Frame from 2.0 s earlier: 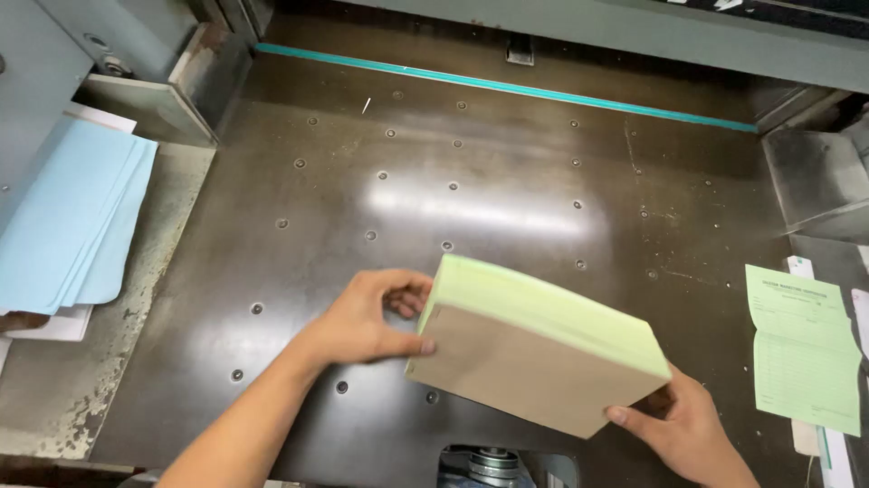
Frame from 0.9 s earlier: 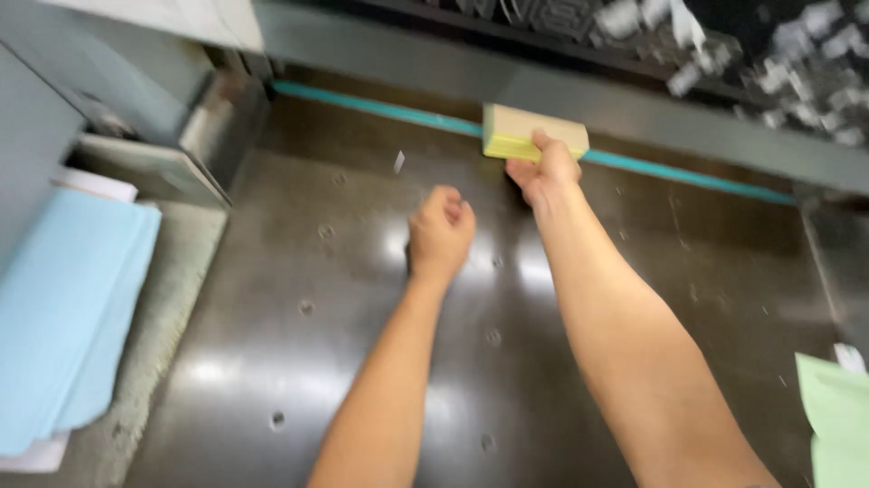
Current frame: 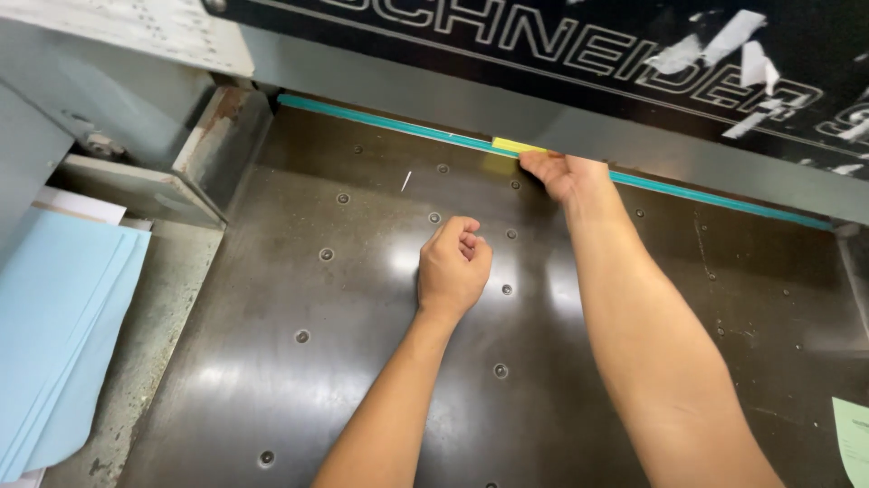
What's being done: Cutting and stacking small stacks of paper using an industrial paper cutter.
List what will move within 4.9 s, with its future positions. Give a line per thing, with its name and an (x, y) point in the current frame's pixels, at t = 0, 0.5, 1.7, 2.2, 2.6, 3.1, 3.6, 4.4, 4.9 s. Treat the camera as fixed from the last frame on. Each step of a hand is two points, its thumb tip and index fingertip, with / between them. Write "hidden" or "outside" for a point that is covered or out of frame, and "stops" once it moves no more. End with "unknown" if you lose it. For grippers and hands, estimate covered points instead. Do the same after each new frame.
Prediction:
left hand: (482, 239)/(476, 226) (482, 241)/(477, 230) (527, 141)/(524, 121) (537, 176)/(525, 167) unknown
right hand: (558, 121)/(541, 132) (530, 160)/(537, 153) (532, 138)/(533, 130) (626, 477)/(617, 450) outside unknown

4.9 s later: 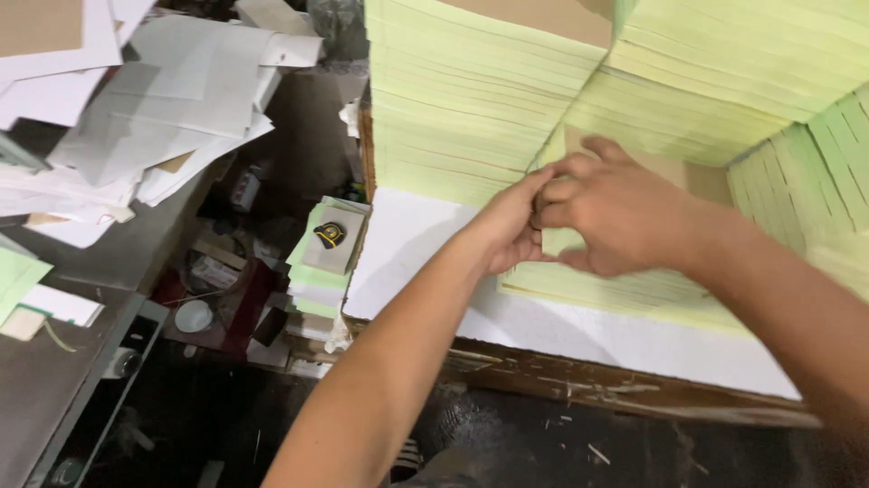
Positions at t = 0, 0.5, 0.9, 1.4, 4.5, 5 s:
green paper stack with brown cardboard backing: (638, 197) (631, 219) (471, 357) outside outside outside
left hand: (543, 171)/(569, 194) (589, 201)/(576, 213) (401, 365)/(381, 319) outside outside outside
right hand: (569, 266)/(540, 227) (600, 357)/(580, 363) (577, 369)/(532, 340) (36, 466)/(25, 382) outside outside

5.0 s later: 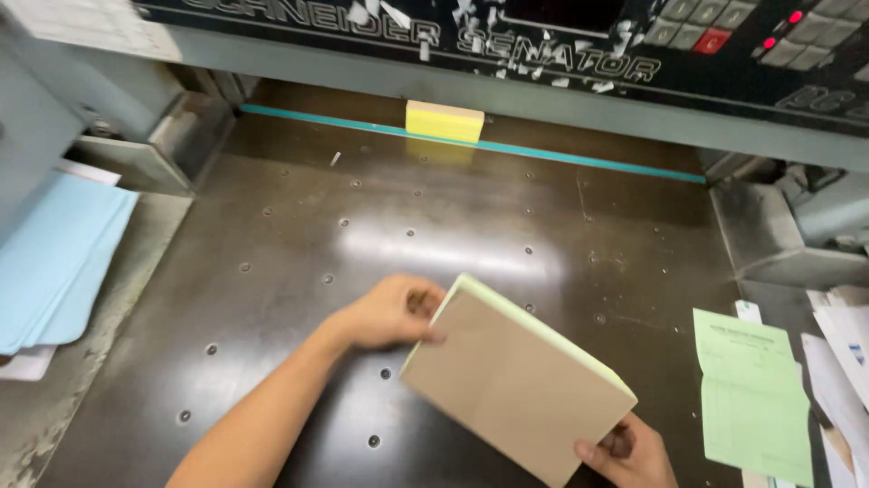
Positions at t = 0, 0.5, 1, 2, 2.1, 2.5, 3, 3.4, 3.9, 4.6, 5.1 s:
green paper stack with brown cardboard backing: (444, 122) (444, 122) hidden hidden hidden hidden hidden hidden hidden (428, 120) (428, 115)
green paper stack with brown cardboard backing: (519, 380) (527, 193) hidden hidden hidden hidden hidden hidden hidden (497, 129) (500, 126)
left hand: (440, 341)/(452, 314) (440, 146)/(425, 140) (429, 132)/(425, 133) (421, 130)/(413, 123) (438, 136)/(431, 134) (463, 145)/(459, 141) (467, 154)/(456, 140) (459, 145)/(449, 121) (461, 152)/(458, 132) (462, 151)/(455, 136) (414, 337)/(409, 308)
right hand: (581, 442)/(585, 401) (556, 251)/(547, 252) (520, 111)/(501, 110) (551, 142)/(545, 143) (530, 154)/(528, 156) (505, 154)/(505, 151) (494, 152)/(497, 146) (499, 149)/(503, 142) (494, 159)/(495, 142) (491, 166)/(494, 146) (548, 435)/(557, 402)

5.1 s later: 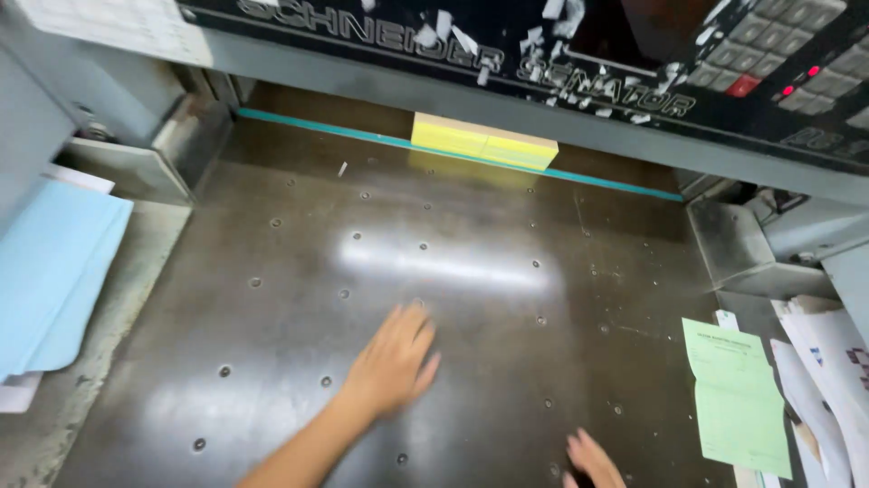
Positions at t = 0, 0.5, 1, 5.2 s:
left hand: (431, 357)/(425, 328) (332, 393)/(325, 358) (431, 108)/(439, 118) outside/(262, 471)

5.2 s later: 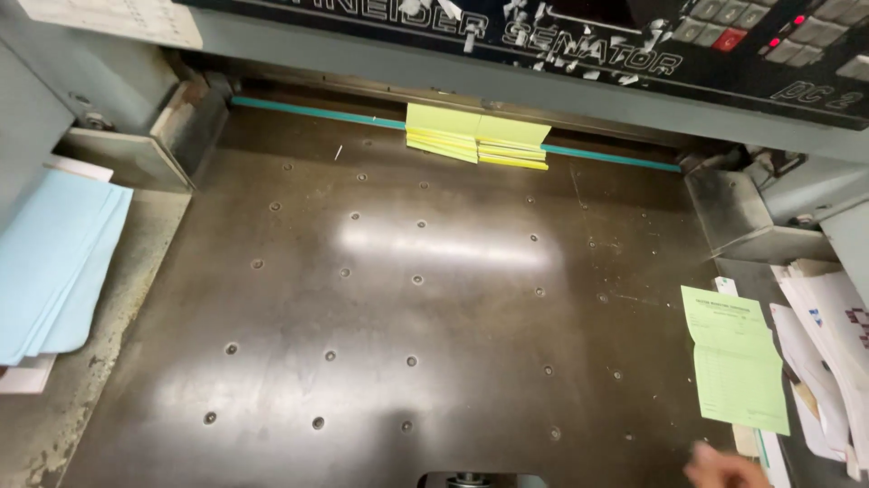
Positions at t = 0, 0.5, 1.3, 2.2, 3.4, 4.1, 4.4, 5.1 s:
bunch of yellow-green paper strips: (477, 149) (477, 149) (477, 149) (477, 149) (477, 149) (452, 165) (328, 278) outside
left hand: (250, 472)/(260, 449) (455, 188)/(450, 157) (442, 116)/(447, 135) (395, 85)/(393, 86) (463, 197)/(451, 187) (427, 248)/(418, 230) (273, 443)/(195, 455) outside

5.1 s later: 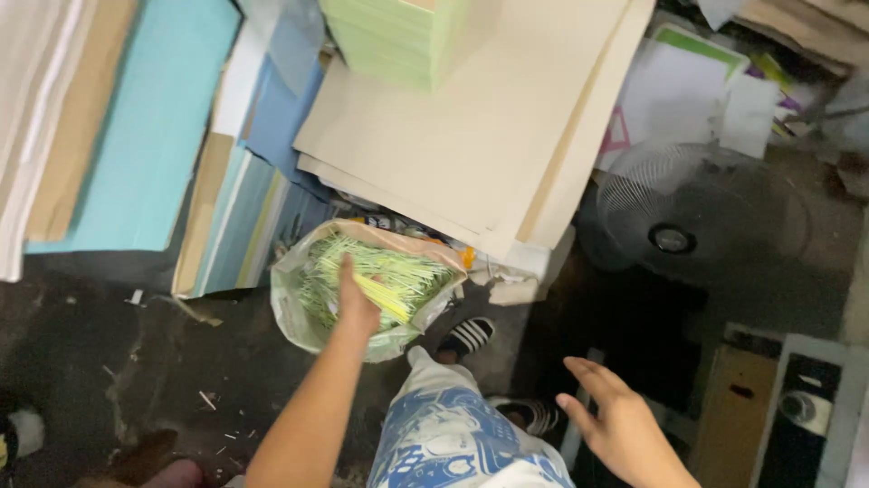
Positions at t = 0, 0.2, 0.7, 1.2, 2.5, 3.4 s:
left hand: (357, 257)/(373, 269) (366, 278)/(361, 282) outside outside outside outside
right hand: (564, 403)/(571, 363) (634, 441)/(642, 413) outside outside outside outside

